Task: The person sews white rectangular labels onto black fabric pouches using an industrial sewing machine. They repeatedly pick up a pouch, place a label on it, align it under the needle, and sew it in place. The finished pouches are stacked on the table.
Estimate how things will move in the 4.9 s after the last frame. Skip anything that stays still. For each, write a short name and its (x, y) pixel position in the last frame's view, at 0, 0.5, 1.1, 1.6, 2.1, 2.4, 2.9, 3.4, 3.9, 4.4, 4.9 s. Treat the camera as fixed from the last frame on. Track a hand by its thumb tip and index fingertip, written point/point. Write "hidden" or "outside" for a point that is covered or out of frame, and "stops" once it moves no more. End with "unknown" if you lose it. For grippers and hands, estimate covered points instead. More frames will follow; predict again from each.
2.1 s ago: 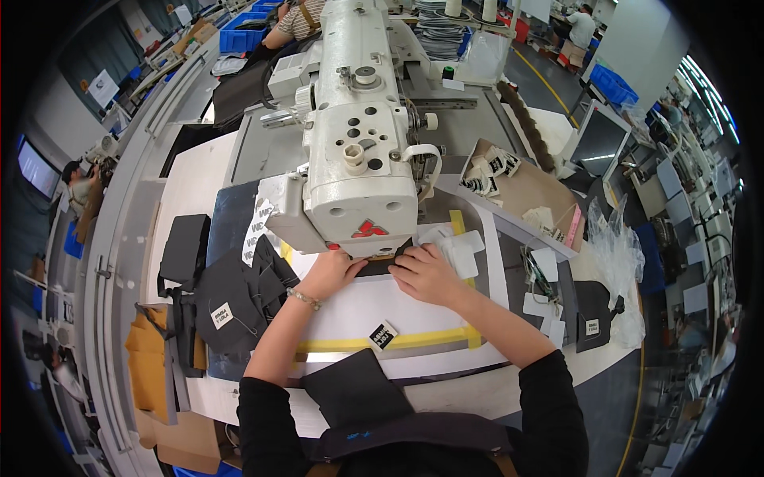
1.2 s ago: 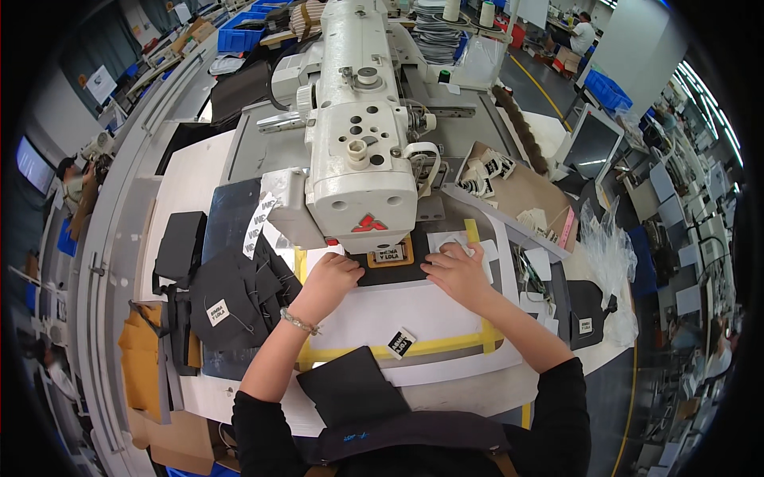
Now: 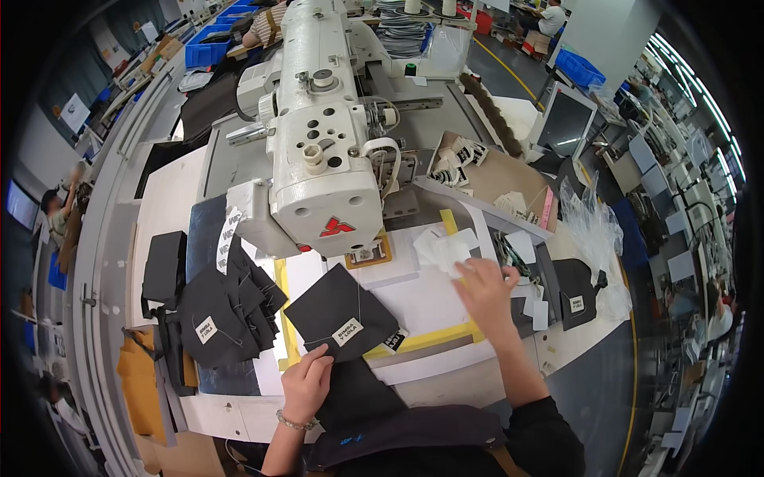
black fabric pouch piece with sewn label: (340, 312) (331, 318) (334, 333) (334, 337) (335, 342) (309, 318) (206, 305) (215, 308) stops
black thread snips: (511, 254) (518, 246) (389, 303) (368, 286) (363, 282) (400, 265) (477, 236) (500, 240) (500, 243) stops
white backing patch: hidden hidden hidden hidden hidden hidden hidden (465, 239) (464, 238) (469, 233) (383, 309)
left hand: (327, 362)/(328, 360) (324, 367)/(329, 366) (350, 383)/(357, 371) (353, 387)/(361, 376) (332, 375)/(340, 371) (285, 320)/(281, 312) (176, 350)/(189, 346) (226, 322)/(227, 330) (331, 303)/(325, 306) (352, 316)/(347, 320) (386, 320)/(386, 298)
right hand: (457, 287)/(461, 270) (524, 253)/(528, 248) (410, 313)/(392, 292) (391, 285)/(365, 272) (386, 283)/(368, 272) (421, 270)/(408, 254) (488, 245)/(489, 222) (503, 247)/(506, 229) (468, 241)/(469, 232) (473, 239)/(475, 229) (388, 317)/(395, 313)

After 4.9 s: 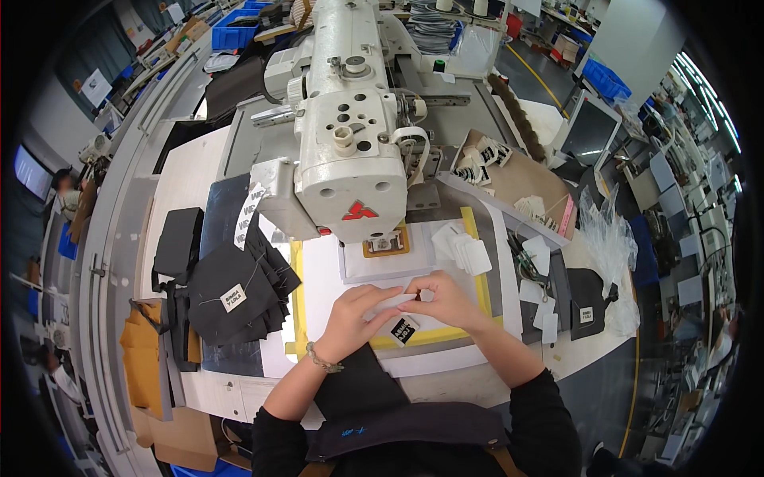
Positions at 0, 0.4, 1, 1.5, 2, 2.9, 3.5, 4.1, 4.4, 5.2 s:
white rectangular brand label: (403, 329) (403, 329) (403, 329) (403, 329) (403, 329) (403, 329) (403, 329) (403, 329) (403, 335) (493, 287)
white backing patch: (396, 301) (392, 306) (393, 312) (396, 324) (376, 284) (387, 258) (390, 248) (387, 246) stops
white backing patch: hidden hidden hidden (406, 323) (471, 244) (473, 256) stops
left hand: (399, 312)/(400, 289) (386, 313)/(385, 291) (388, 317)/(387, 292) (392, 328)/(400, 314) (370, 284)/(372, 278) (381, 288)/(372, 253) (409, 289)/(398, 250) (406, 279)/(400, 240) (372, 323)/(381, 308) (341, 362)/(344, 359)
right hand: (401, 309)/(408, 305) (411, 306)/(407, 304) (408, 305)/(404, 313) (401, 317)/(401, 313) (453, 260)/(465, 235) (403, 286)/(404, 257) (399, 287)/(405, 260) (409, 299)/(408, 275) (414, 345)/(410, 336) (509, 292)/(514, 287)

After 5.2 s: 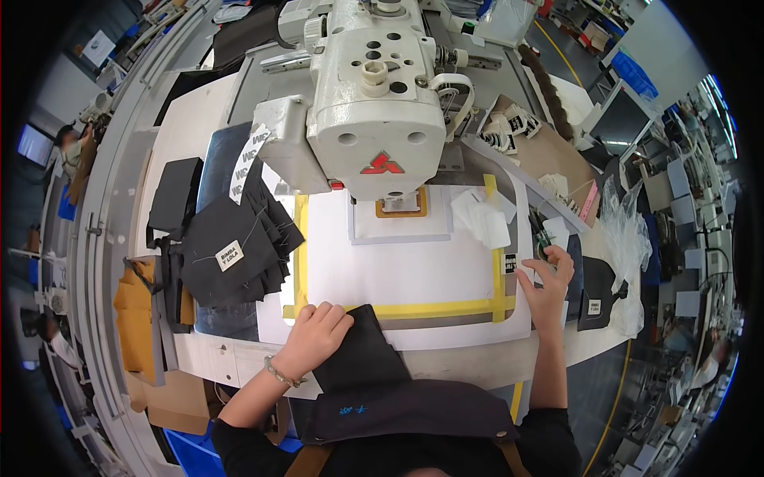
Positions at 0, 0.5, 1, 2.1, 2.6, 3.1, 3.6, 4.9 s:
black fabric pouch piece: (361, 352) (396, 322) (454, 282) (460, 240) (451, 225) (405, 219) (398, 214) (399, 215)
left hand: (342, 329)/(345, 325) (406, 312)/(414, 301) (411, 317)/(433, 304) (401, 276)/(415, 267) (396, 260)/(409, 249) (362, 243)/(371, 224) (362, 245)/(372, 228) (364, 252)/(357, 238)
right hand: (524, 271)/(530, 267) (427, 327)/(413, 300) (470, 294)/(479, 250) (478, 257)/(490, 213) (471, 240)/(484, 194) (432, 255)/(426, 228) (439, 234)/(439, 219) (436, 250)/(435, 234)

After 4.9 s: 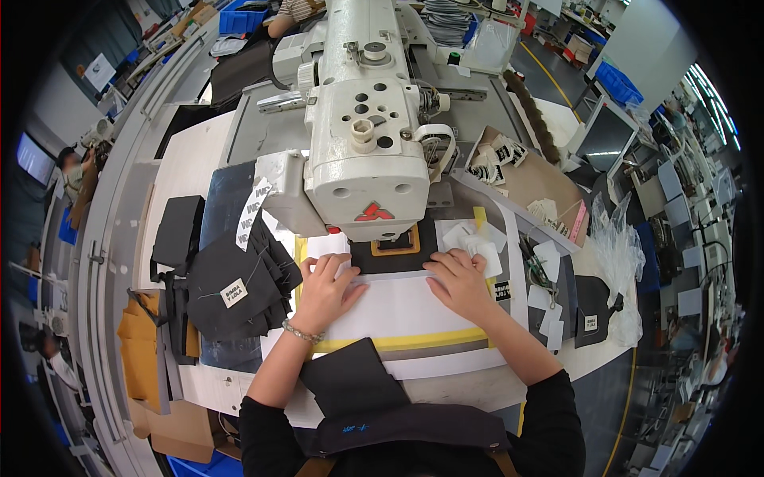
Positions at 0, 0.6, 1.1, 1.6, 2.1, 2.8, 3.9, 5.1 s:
white rectangular brand label: (501, 290) (501, 290) (501, 290) (501, 290) (501, 290) (501, 293) (392, 290) (390, 242)
left hand: (362, 287)/(354, 275) (361, 286)/(360, 270) (357, 288)/(362, 265) (359, 288)/(361, 264) (356, 286)/(358, 266) (352, 284)/(357, 266) (382, 294)/(384, 284) (379, 269)/(387, 257)
right hand: (430, 283)/(429, 268) (433, 272)/(429, 258) (432, 260)/(429, 237) (435, 289)/(432, 267) (434, 294)/(432, 269) (503, 300)/(513, 292) (398, 300)/(403, 292) (409, 257)/(403, 248)

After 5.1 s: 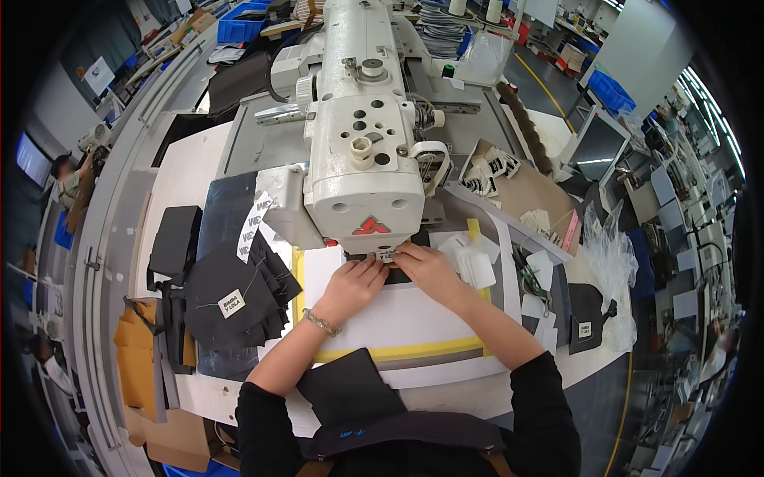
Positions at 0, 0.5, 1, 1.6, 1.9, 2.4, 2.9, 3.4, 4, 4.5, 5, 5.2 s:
black fabric pouch piece: (388, 261) (388, 261) (388, 261) (385, 258) (384, 249) (386, 247) (385, 247) (387, 251) (383, 242) (382, 239) (380, 241) (365, 252)
white rectangular brand label: (386, 254) (388, 256) (387, 255) (388, 253) (388, 250) (389, 250) (391, 248) (391, 252) (389, 244) (389, 240) (386, 243) (369, 251)
left hand: (375, 280)/(383, 268) (389, 290)/(386, 263) (385, 295)/(386, 264) (355, 289)/(353, 263) (361, 265)/(355, 236) (358, 251)/(356, 232) (355, 249)/(354, 231) (349, 250)/(347, 242) (346, 242)/(343, 231) (347, 238)/(342, 226) (345, 242)/(338, 229) (336, 252)/(335, 234)
right hand: (404, 268)/(398, 259) (401, 289)/(394, 263) (396, 291)/(390, 259) (396, 283)/(387, 255) (398, 281)/(389, 252) (399, 280)/(390, 252) (399, 280)/(391, 253) (396, 283)/(391, 255) (395, 269)/(385, 245) (398, 260)/(393, 246) (402, 279)/(392, 256) (393, 293)/(381, 263)

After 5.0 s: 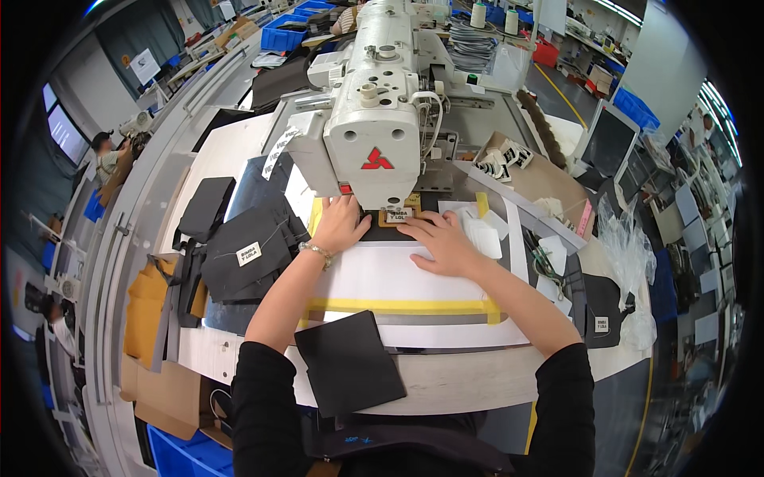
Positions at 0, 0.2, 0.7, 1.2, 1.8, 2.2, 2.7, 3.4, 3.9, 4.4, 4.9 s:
black fabric pouch piece: (396, 219) (381, 226) (386, 230) (396, 238) (387, 239) (390, 240) (389, 235) (389, 236) (386, 223) (380, 221) (403, 229)
white rectangular brand label: (400, 215) (379, 221) (370, 219) (373, 203) (368, 190) (375, 191) (381, 194) (397, 198) (404, 196) (405, 204) (405, 204)
left hand: (364, 220)/(358, 207) (354, 226)/(355, 208) (366, 241)/(372, 233) (378, 242)/(388, 236) (372, 245)/(380, 233) (379, 246)/(388, 236) (377, 244)/(389, 234) (374, 243)/(385, 236) (371, 230)/(383, 220) (342, 240)/(346, 222) (368, 244)/(367, 244)
right hand: (414, 255)/(406, 231) (404, 268)/(395, 237) (402, 265)/(403, 243) (412, 260)/(407, 240) (411, 259)/(407, 242) (409, 258)/(405, 240) (426, 271)/(428, 261) (471, 327)/(473, 320) (455, 340)/(457, 335) (451, 332)/(449, 323) (439, 250)/(439, 246)

